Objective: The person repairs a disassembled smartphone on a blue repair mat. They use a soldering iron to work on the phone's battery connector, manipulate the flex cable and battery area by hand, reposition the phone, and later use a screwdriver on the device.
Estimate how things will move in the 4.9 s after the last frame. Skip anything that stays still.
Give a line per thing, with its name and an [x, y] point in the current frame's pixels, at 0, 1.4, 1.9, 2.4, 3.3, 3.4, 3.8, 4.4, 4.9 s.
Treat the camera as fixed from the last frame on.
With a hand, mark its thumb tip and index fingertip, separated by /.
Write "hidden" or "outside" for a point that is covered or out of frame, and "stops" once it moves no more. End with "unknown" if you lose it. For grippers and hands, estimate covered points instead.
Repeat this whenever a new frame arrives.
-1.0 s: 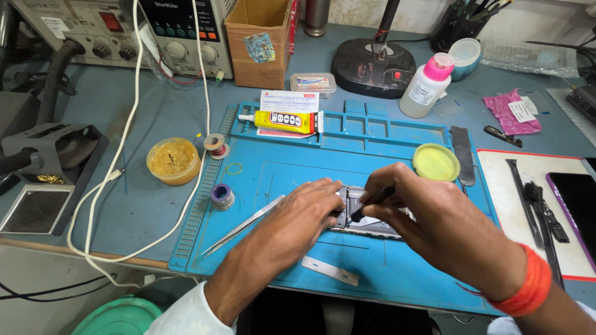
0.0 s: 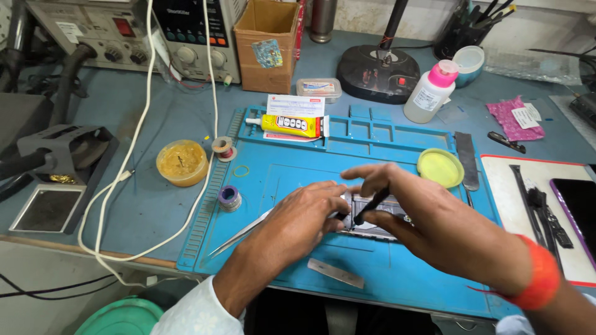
black precision screwdriver: [371, 206] [402, 188] [416, 188] [403, 173] [398, 168] [394, 165] [383, 164] [373, 162] [376, 157]
left hand: [340, 229]/[345, 214] [259, 193]/[256, 196] [267, 206]/[258, 199] [340, 200]/[342, 185] [350, 203]/[356, 171] [351, 199]/[362, 168] [347, 202]/[358, 164] [338, 216]/[345, 193] [327, 224]/[346, 213]
right hand: [367, 215]/[362, 185] [398, 194]/[414, 159] [414, 189]/[436, 155] [402, 176]/[425, 141] [398, 174]/[410, 139] [393, 170]/[406, 139] [381, 170]/[387, 141] [371, 171]/[366, 144] [370, 159]/[379, 133]

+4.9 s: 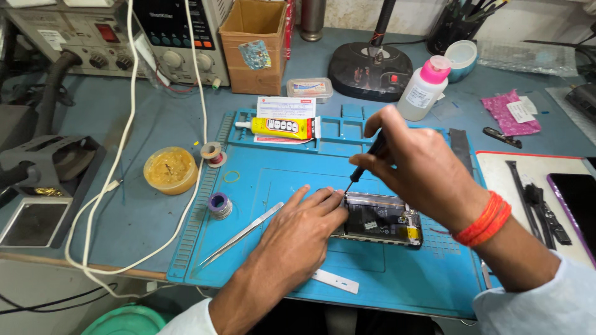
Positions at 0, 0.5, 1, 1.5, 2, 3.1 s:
left hand: [320, 228]/[340, 216] [322, 230]/[339, 218] [322, 228]/[341, 215] [307, 213]/[321, 196] [261, 205]/[260, 202] [264, 212]/[259, 208]

